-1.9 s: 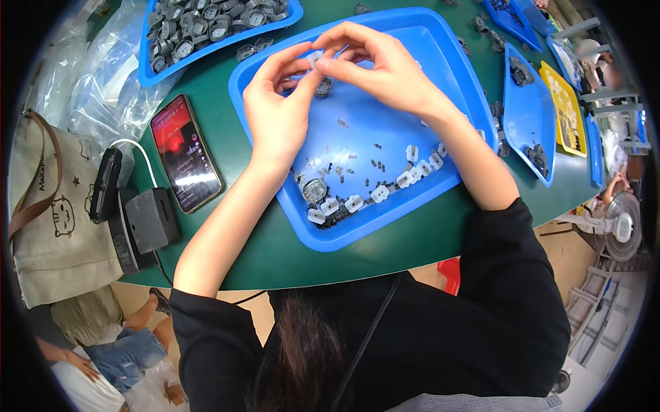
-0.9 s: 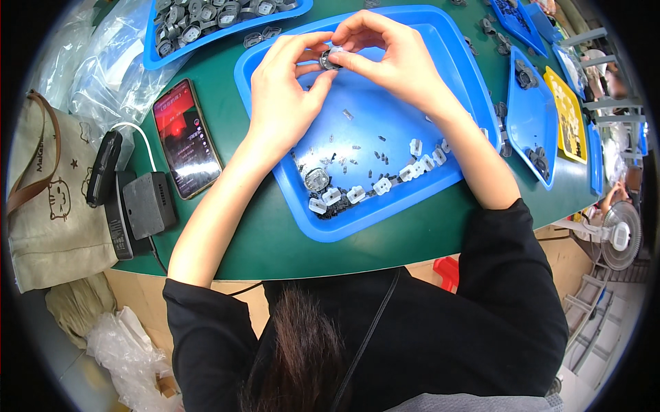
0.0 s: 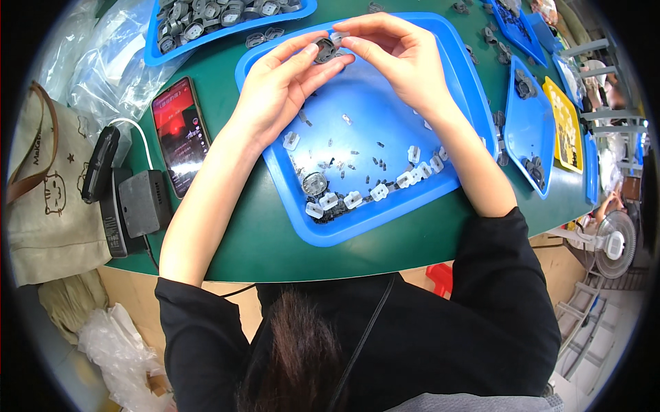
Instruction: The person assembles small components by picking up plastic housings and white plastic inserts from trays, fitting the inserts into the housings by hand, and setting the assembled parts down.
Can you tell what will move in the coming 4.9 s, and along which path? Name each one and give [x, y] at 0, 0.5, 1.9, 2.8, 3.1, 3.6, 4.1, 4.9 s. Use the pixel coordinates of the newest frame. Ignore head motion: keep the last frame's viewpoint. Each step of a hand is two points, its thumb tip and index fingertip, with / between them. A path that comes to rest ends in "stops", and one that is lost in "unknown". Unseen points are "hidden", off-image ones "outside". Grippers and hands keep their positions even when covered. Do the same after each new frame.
dark gray plastic housing: [325, 49] [331, 47] [331, 52] [324, 51] [324, 58] [321, 58] [319, 61] [327, 64]
white plastic insert: [336, 39] [335, 44] [346, 42] [324, 50] [324, 57] [321, 56] [320, 59] [328, 63]
left hand: [310, 43]/[326, 34] [311, 45]/[324, 34] [309, 41]/[328, 34] [305, 41]/[323, 35] [316, 51]/[321, 46] [321, 55]/[322, 48] [322, 56]/[320, 50] [322, 61]/[320, 57]
right hand: [351, 42]/[340, 31] [347, 47]/[338, 32] [359, 49]/[353, 32] [340, 62]/[335, 42] [343, 51]/[333, 25] [337, 64]/[328, 46] [335, 72]/[327, 50] [339, 77]/[325, 50]

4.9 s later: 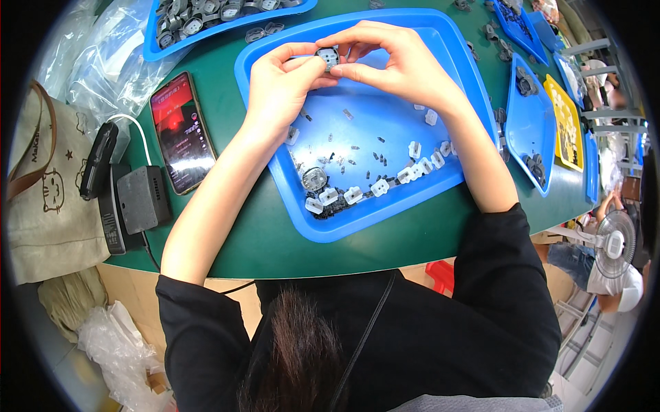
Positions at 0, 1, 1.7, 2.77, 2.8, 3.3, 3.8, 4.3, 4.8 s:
dark gray plastic housing: [327, 59] [345, 49] [339, 50] hidden hidden hidden hidden hidden hidden
dark gray plastic housing: hidden hidden hidden hidden hidden [336, 54] [333, 69] [322, 45] [314, 35]
white plastic insert: [415, 149] [415, 149] [415, 149] [415, 149] [415, 149] [415, 149] [415, 149] [380, 100] [320, 33]
left hand: [322, 56]/[321, 52] [324, 38]/[344, 50] [326, 36]/[343, 58] [332, 52]/[345, 65] [329, 51]/[343, 65] [318, 61]/[323, 48] [344, 76]/[348, 57] [303, 32]/[328, 25] [301, 36]/[310, 22]
right hand: [339, 71]/[326, 44] [350, 43]/[346, 48] [344, 50]/[339, 56] outside outside [370, 57]/[356, 38] [443, 89]/[443, 68] [409, 133]/[398, 121] [331, 36]/[329, 23]

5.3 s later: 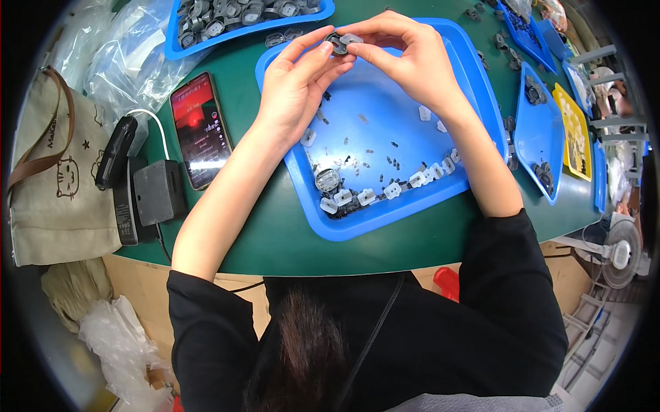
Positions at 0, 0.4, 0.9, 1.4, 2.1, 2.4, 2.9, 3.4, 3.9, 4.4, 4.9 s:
dark gray plastic housing: [336, 44] [341, 42] [342, 42] [341, 47] [342, 43] [340, 39] [345, 47] [340, 46] [343, 51] stops
white plastic insert: [351, 40] [343, 36] [353, 31] [342, 44] [354, 33] [350, 31] [360, 33] [340, 44] [343, 50] stops
left hand: [325, 44]/[332, 31] [333, 49]/[332, 30] [332, 46]/[334, 30] [331, 47]/[335, 33] [331, 47]/[334, 29] [328, 41]/[333, 27] [331, 42]/[343, 31] [320, 36]/[337, 27] [324, 41]/[344, 32] stops
right hand: [356, 49]/[349, 27] [352, 43]/[348, 26] [361, 43]/[356, 26] [362, 50]/[340, 36] [365, 34]/[354, 23] [364, 41]/[358, 30] [363, 38]/[356, 24] [353, 52]/[345, 34] [357, 50]/[352, 36] [362, 51]/[353, 41] [356, 49]/[354, 39]

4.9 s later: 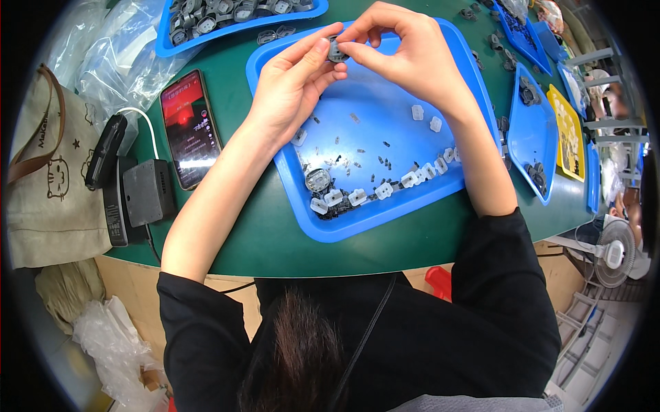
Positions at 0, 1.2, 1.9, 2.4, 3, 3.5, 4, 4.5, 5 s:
dark gray plastic housing: [336, 49] [327, 53] [326, 58] [326, 57] [334, 57] [333, 48] [336, 46] outside hidden
left hand: [322, 39]/[341, 30] [319, 50]/[326, 43] [327, 52]/[331, 49] [322, 50]/[331, 51] [323, 53]/[331, 48] [314, 37]/[336, 55] [324, 38]/[340, 53] [327, 40]/[346, 58] [347, 62]/[348, 65]
right hand: [348, 46]/[346, 37] [340, 58]/[329, 41] [343, 63]/[329, 46] [341, 63]/[329, 44] [347, 63]/[333, 43] [346, 44]/[343, 53] [340, 47]/[339, 49] outside outside

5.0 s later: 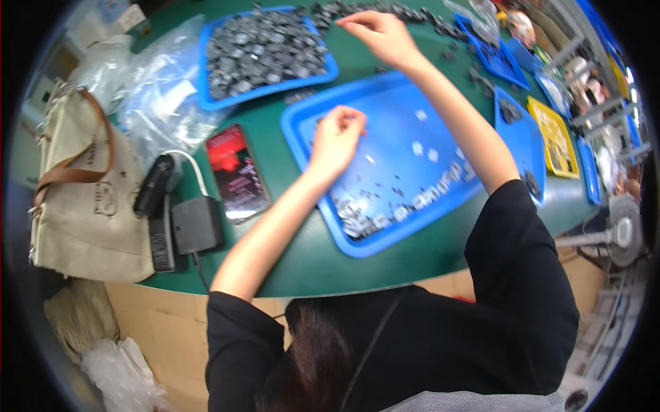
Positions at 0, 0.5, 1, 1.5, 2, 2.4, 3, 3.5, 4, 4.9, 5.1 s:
dark gray plastic housing: hidden hidden hidden [465, 97] [465, 97] [465, 97] [463, 97] [392, 134] [360, 126] [341, 121] [342, 120]
white plastic insert: hidden hidden hidden hidden hidden hidden hidden hidden [447, 180] [347, 113] [353, 114]
left hand: [362, 117]/[363, 119] [397, 179]/[404, 152] [391, 167]/[399, 147] [377, 78]/[381, 63] [328, 87]/[327, 81] [385, 126]/[387, 112] [428, 192]/[438, 169] [390, 131]/[403, 126] [357, 127]/[363, 114] [353, 130]/[338, 105] [353, 131]/[344, 105]
right hand: [346, 28]/[343, 25] [459, 112]/[454, 108] [451, 120]/[447, 114] [454, 126]/[453, 120] [455, 128]/[454, 123] [471, 116]/[464, 109] [458, 107]/[453, 84] [408, 144]/[404, 122] [456, 185]/[456, 174] [359, 124]/[362, 111] [356, 120]/[360, 110]

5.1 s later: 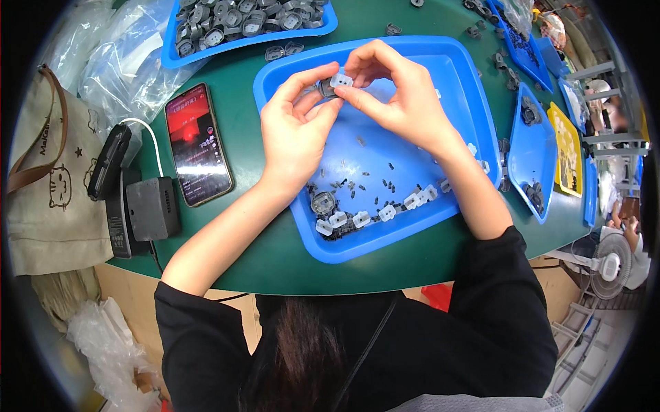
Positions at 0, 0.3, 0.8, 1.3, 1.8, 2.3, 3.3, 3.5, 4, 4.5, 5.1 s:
dark gray plastic housing: [328, 87] [333, 81] [339, 78] [340, 77] [342, 81] [331, 78] [326, 88] [323, 90] [328, 91] [332, 89] [350, 82]
white plastic insert: [341, 81] [345, 73] [349, 70] [350, 65] [343, 78] [332, 79] [326, 86] [323, 89] [329, 89] [334, 90] hidden
left hand: [340, 103]/[332, 68] [338, 99]/[328, 67] [339, 92]/[337, 63] [326, 81]/[341, 58] [324, 79]/[349, 59] [319, 73]/[335, 53] [331, 87]/[335, 78] [329, 88]/[332, 82] [325, 83]/[333, 79] [328, 86]/[335, 77] [331, 72]/[351, 84]
right hand: [345, 90]/[352, 77] [351, 80]/[352, 63] [352, 71]/[351, 62] [360, 66]/[351, 56] [352, 79]/[353, 61] [355, 89]/[346, 70] [345, 92]/[339, 73] [343, 97]/[333, 79] [343, 95]/[334, 77] [346, 86]/[342, 71] [357, 82]/[351, 79]

